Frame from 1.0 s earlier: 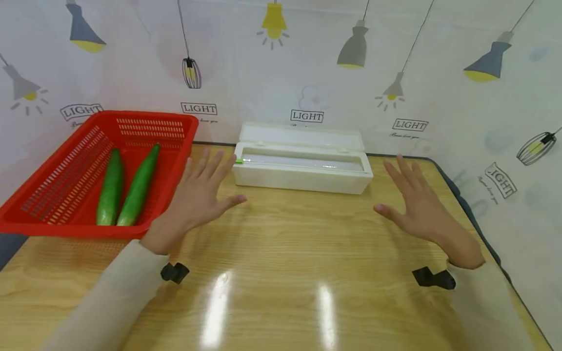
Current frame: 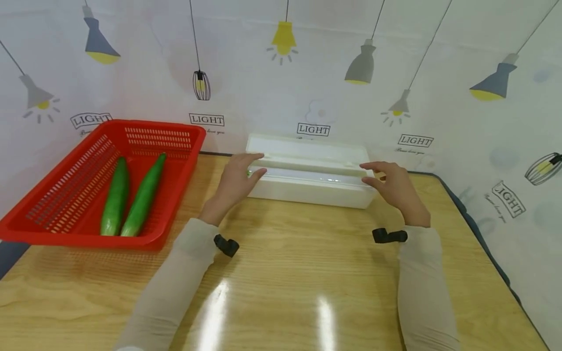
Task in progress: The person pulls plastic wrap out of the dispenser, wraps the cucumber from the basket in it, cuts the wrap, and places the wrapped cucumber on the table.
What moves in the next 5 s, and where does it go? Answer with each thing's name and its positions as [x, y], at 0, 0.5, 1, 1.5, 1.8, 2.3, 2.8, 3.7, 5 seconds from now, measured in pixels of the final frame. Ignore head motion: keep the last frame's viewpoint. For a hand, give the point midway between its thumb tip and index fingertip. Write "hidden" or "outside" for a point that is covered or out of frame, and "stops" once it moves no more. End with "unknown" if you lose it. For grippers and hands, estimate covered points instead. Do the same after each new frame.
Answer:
clear plastic wrap sheet: hidden hidden [310, 177] [312, 174] [313, 172] [312, 171] [313, 166] [317, 157] [321, 145]
left hand: [267, 163] [265, 161] [266, 165] [268, 167] [267, 168] [265, 168] [266, 156] [265, 136] [266, 113]
right hand: [358, 173] [352, 176] [356, 171] [358, 165] [359, 164] [359, 162] [362, 160] [376, 147] [396, 126]

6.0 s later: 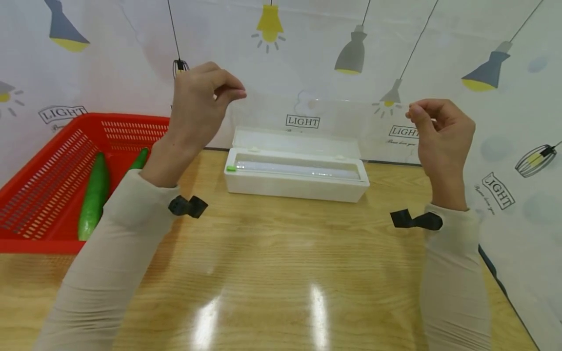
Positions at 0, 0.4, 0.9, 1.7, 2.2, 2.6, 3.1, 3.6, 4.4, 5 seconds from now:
clear plastic wrap sheet: [313, 135] [314, 138] [313, 165] [304, 204] [298, 219] [297, 221] [296, 224] stops
left hand: [247, 94] [243, 101] [234, 150] [233, 236] [240, 256] [237, 261] [238, 268] [237, 269] [228, 280] [227, 281]
right hand: [406, 109] [411, 118] [413, 170] [394, 233] [371, 260] [365, 268] [358, 273] stops

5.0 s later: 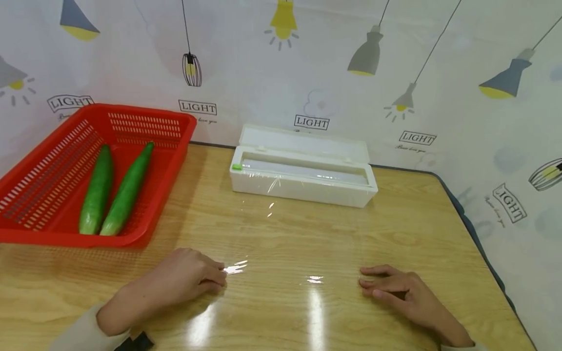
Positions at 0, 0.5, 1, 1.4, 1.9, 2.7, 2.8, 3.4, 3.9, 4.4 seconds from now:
long green cucumber: [128, 191] [128, 191] [128, 191] [128, 191] [128, 191] [128, 191] [128, 191] [136, 190] [138, 191] [138, 183]
left hand: [228, 282] [225, 269] [194, 185] [157, 134] [140, 112] [146, 145] [148, 152] [155, 172] [158, 178] [157, 169]

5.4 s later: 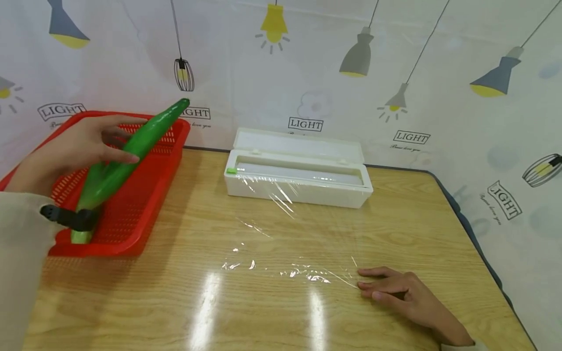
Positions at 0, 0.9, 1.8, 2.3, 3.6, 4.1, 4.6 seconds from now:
long green cucumber: [135, 151] [185, 156] [249, 181] [279, 204] [301, 241] [299, 243] [298, 245]
left hand: [151, 143] [198, 151] [256, 181] [286, 203] [308, 241] stops

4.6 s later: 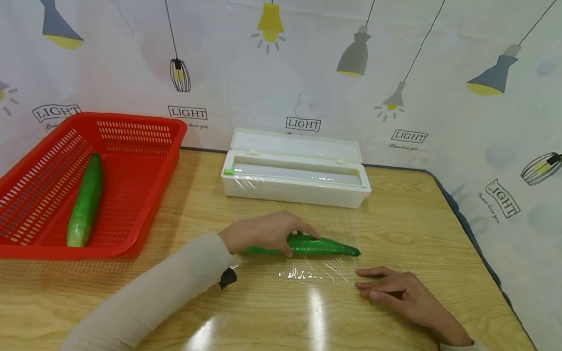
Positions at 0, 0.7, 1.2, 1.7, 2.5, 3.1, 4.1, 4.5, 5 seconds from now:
left hand: [305, 244] [292, 240] [242, 252] [232, 272] [232, 267] [231, 265] [233, 257] [233, 250] [236, 249]
right hand: [364, 285] [359, 290] [358, 286] [359, 283] [357, 277] [355, 275] [358, 260] [358, 256] [360, 253]

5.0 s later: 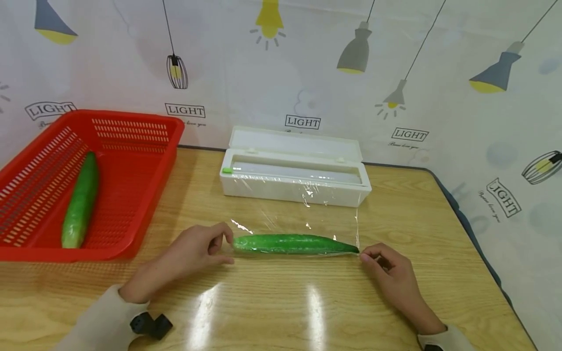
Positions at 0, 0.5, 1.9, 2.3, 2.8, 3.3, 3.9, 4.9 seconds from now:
left hand: [235, 249] [232, 247] [242, 238] [240, 232] [238, 229] [244, 233] [245, 235] [247, 226]
right hand: [360, 253] [361, 252] [354, 233] [359, 236] [355, 236] [351, 237] [347, 236] [345, 246]

